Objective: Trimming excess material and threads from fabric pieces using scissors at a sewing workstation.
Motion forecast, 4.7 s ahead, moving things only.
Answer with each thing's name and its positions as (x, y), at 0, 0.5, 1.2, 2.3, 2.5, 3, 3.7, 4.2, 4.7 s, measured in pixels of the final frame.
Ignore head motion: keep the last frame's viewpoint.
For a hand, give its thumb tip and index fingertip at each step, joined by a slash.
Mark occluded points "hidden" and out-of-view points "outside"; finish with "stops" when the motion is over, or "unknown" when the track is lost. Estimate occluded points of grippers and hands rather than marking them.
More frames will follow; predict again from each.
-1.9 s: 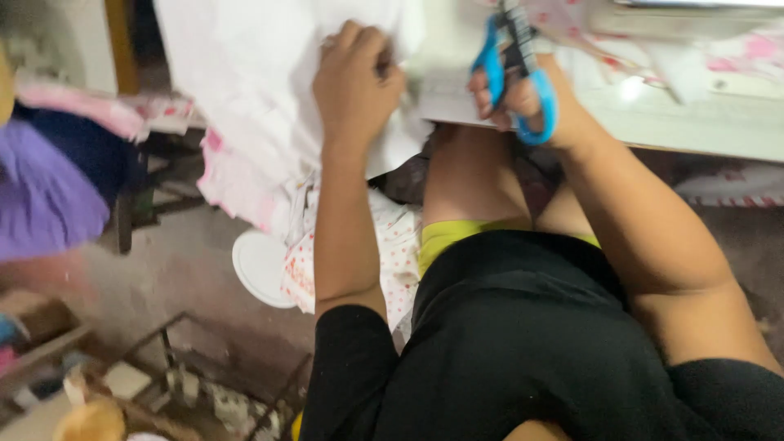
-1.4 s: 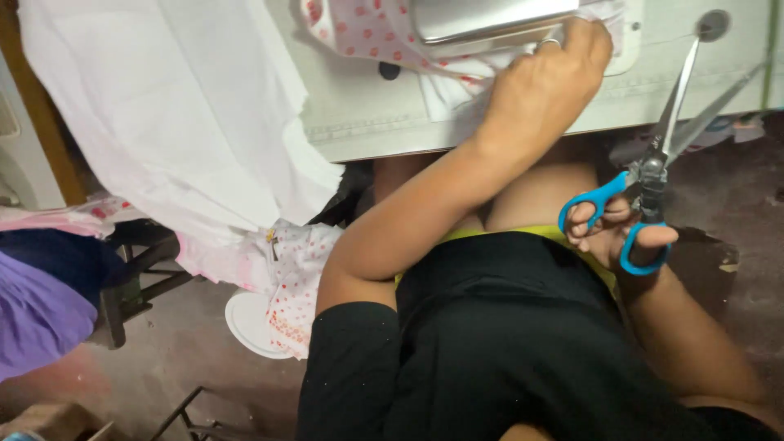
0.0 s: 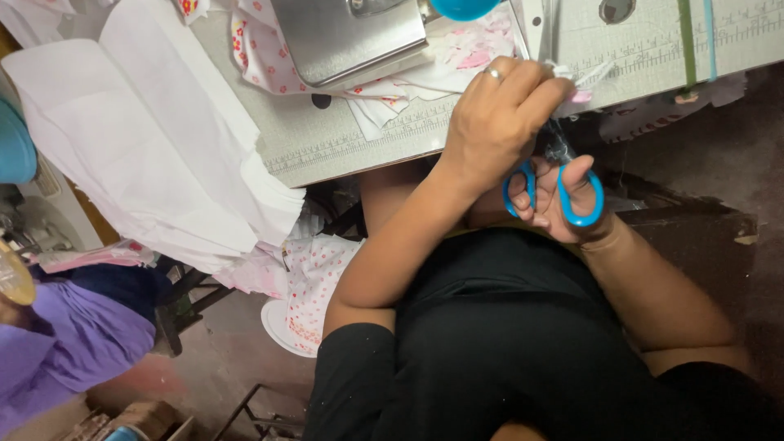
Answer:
blue-handled scissors: (550, 129) (555, 137) (609, 119) (595, 131) (592, 129) (574, 141) (600, 128) (652, 189) (381, 171)
stack of white fabric pieces: (157, 141) (157, 141) (157, 141) (157, 141) (157, 141) (157, 141) (157, 141) (157, 141) (203, 201)
bunch of pink and white fabric scraps: (576, 86) (512, 46) (499, 43) (513, 52) (522, 30) (518, 45) (531, 59) (504, 36) hidden
left hand: (548, 78)/(554, 77) (484, 55)/(494, 46) (469, 66)/(486, 56) (469, 42)/(482, 35) (509, 58)/(529, 29) (545, 43)/(520, 43) (532, 83)/(520, 49) (540, 89)/(523, 61) (244, 172)/(232, 169)
right hand: (587, 158)/(521, 179) (550, 201)/(579, 191) (589, 183)/(651, 172) (666, 179)/(593, 186) (665, 175)/(592, 184) (647, 185)/(578, 193) (676, 173)/(591, 187) (681, 205)/(594, 219) (430, 194)/(416, 217)

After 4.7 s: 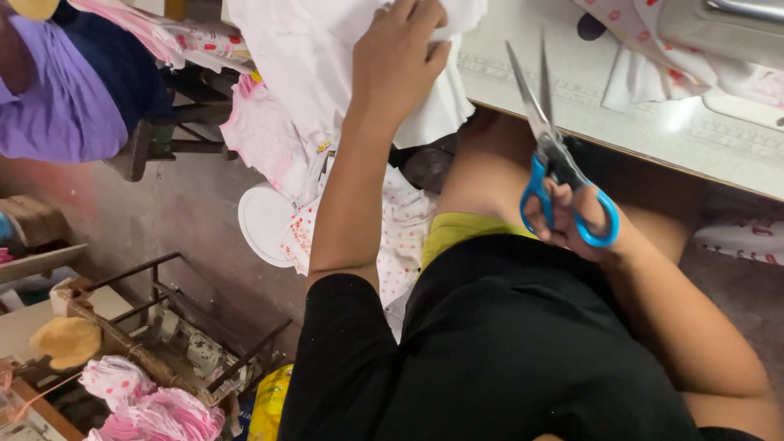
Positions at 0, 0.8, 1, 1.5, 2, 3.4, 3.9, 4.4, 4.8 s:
blue-handled scissors: (546, 138) (506, 127) (501, 109) (465, 25) outside hidden hidden outside (529, 56)
stack of white fabric pieces: (343, 43) (316, 36) (316, 35) (309, 17) outside outside outside outside outside
left hand: (438, 43)/(436, 30) (427, 38)/(423, 35) (425, 35)/(419, 30) (430, 31)/(420, 27) outside/(433, 5) outside outside/(431, 4) outside (377, 40)/(391, 16)
right hand: (596, 192)/(537, 203) (545, 179)/(505, 192) (536, 156)/(492, 187) (506, 67)/(443, 121) (496, 32)/(438, 90) unknown

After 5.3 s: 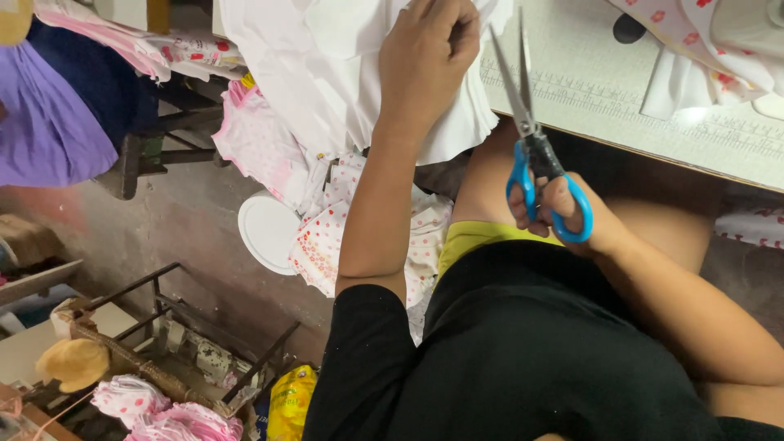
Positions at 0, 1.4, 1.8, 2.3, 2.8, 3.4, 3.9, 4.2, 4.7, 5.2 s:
blue-handled scissors: (529, 129) (539, 72) (517, 115) (498, 61) (548, 38) (527, 140) (493, 42) (493, 32) (488, 7) (490, 4)
left hand: (461, 31)/(461, 34) (463, 20)/(462, 31) (465, 30)/(467, 35) (462, 36)/(470, 39) (464, 27)/(458, 25) (458, 36)/(463, 41) (450, 42)/(462, 45) (477, 24)/outside (443, 17)/(451, 24) (441, 9)/(451, 30)
right hand: (559, 185)/(514, 202) (597, 140)/(508, 179) (569, 167)/(502, 200) (556, 104)/(477, 157) (595, 89)/(514, 132) (578, 188)/(508, 216) (544, 90)/(468, 139) (552, 88)/(464, 130) (525, 6)/(468, 73) outside/(467, 57)

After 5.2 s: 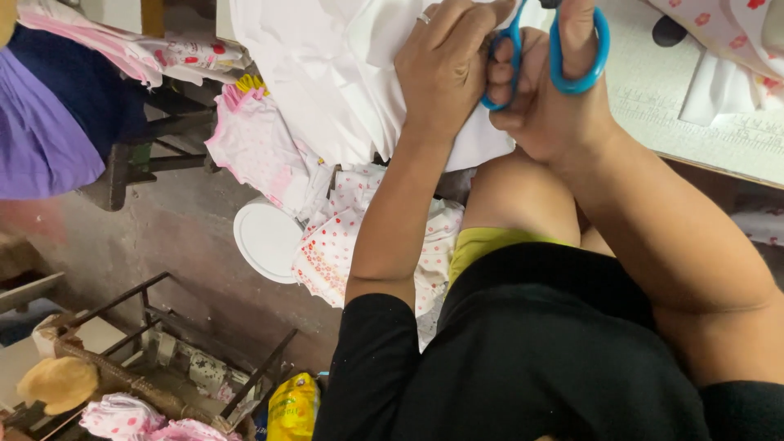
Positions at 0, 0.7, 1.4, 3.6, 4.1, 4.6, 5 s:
blue-handled scissors: (541, 10) outside (580, 22) (647, 20) (581, 133) (573, 134) (546, 93)
left hand: (476, 14)/(487, 37) (483, 17)/(498, 9) (479, 35)/(489, 32) unknown
right hand: outside/(505, 65) outside/(556, 40) (671, 62)/(558, 137) (617, 50)/(607, 35) (623, 201)/(561, 213) (615, 195)/(549, 210) (596, 140)/(520, 182)

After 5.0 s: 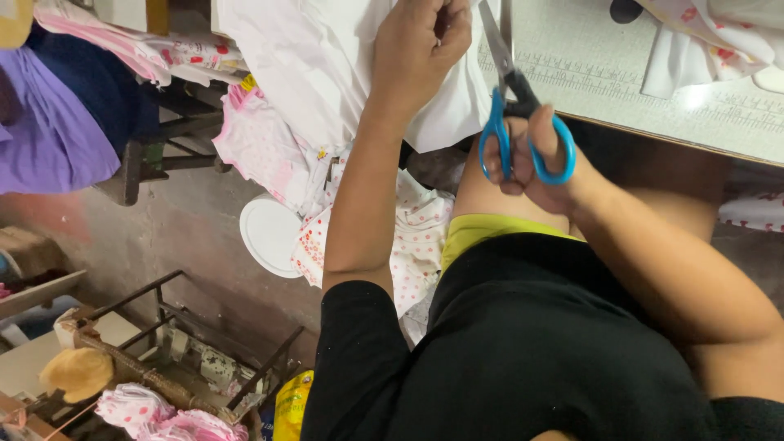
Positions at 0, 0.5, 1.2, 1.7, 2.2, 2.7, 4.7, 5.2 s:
blue-handled scissors: (506, 69) (502, 53) (559, 76) (570, 148) outside outside hidden hidden
stack of white fabric pieces: (347, 43) (341, 41) (349, 40) (350, 39) outside outside outside outside
left hand: (459, 20)/(444, 28) (447, 14)/(437, 23) (464, 22)/(463, 17) (449, 21)/(436, 28) (437, 10)/(439, 9) (424, 9)/(422, 12) (422, 0)/(419, 7) (409, 6)/(406, 12)
right hand: (550, 109)/(490, 158) (552, 91)/(482, 143) (601, 131)/(530, 166) (622, 213)/(554, 179) outside/(676, 164) outside unknown

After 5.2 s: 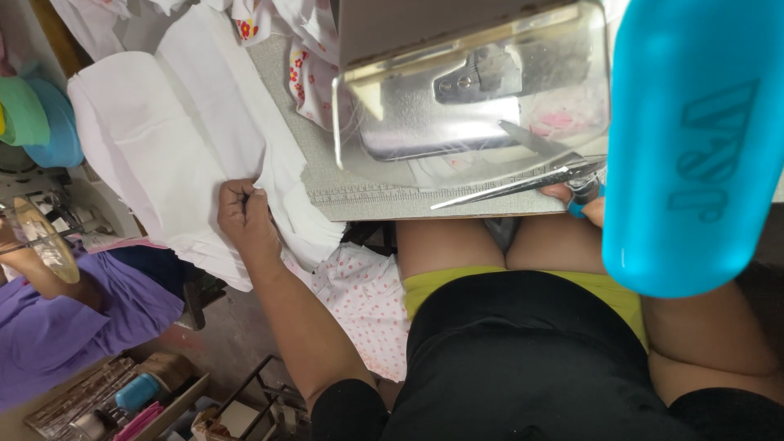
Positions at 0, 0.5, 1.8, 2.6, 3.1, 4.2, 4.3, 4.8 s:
blue-handled scissors: hidden (576, 155) (536, 219) (548, 207) (549, 206) (548, 187) (549, 185) (544, 205)
stack of white fabric pieces: (202, 153) (200, 155) (196, 161) (200, 163) (200, 164) (190, 187) stops
left hand: (255, 188)/(251, 196) (255, 189)/(252, 195) (257, 193)/(253, 200) (259, 198)/(257, 200) (260, 200)/(258, 201) (281, 192)/(276, 186) (364, 233)/(356, 207) (518, 233)/(537, 167)

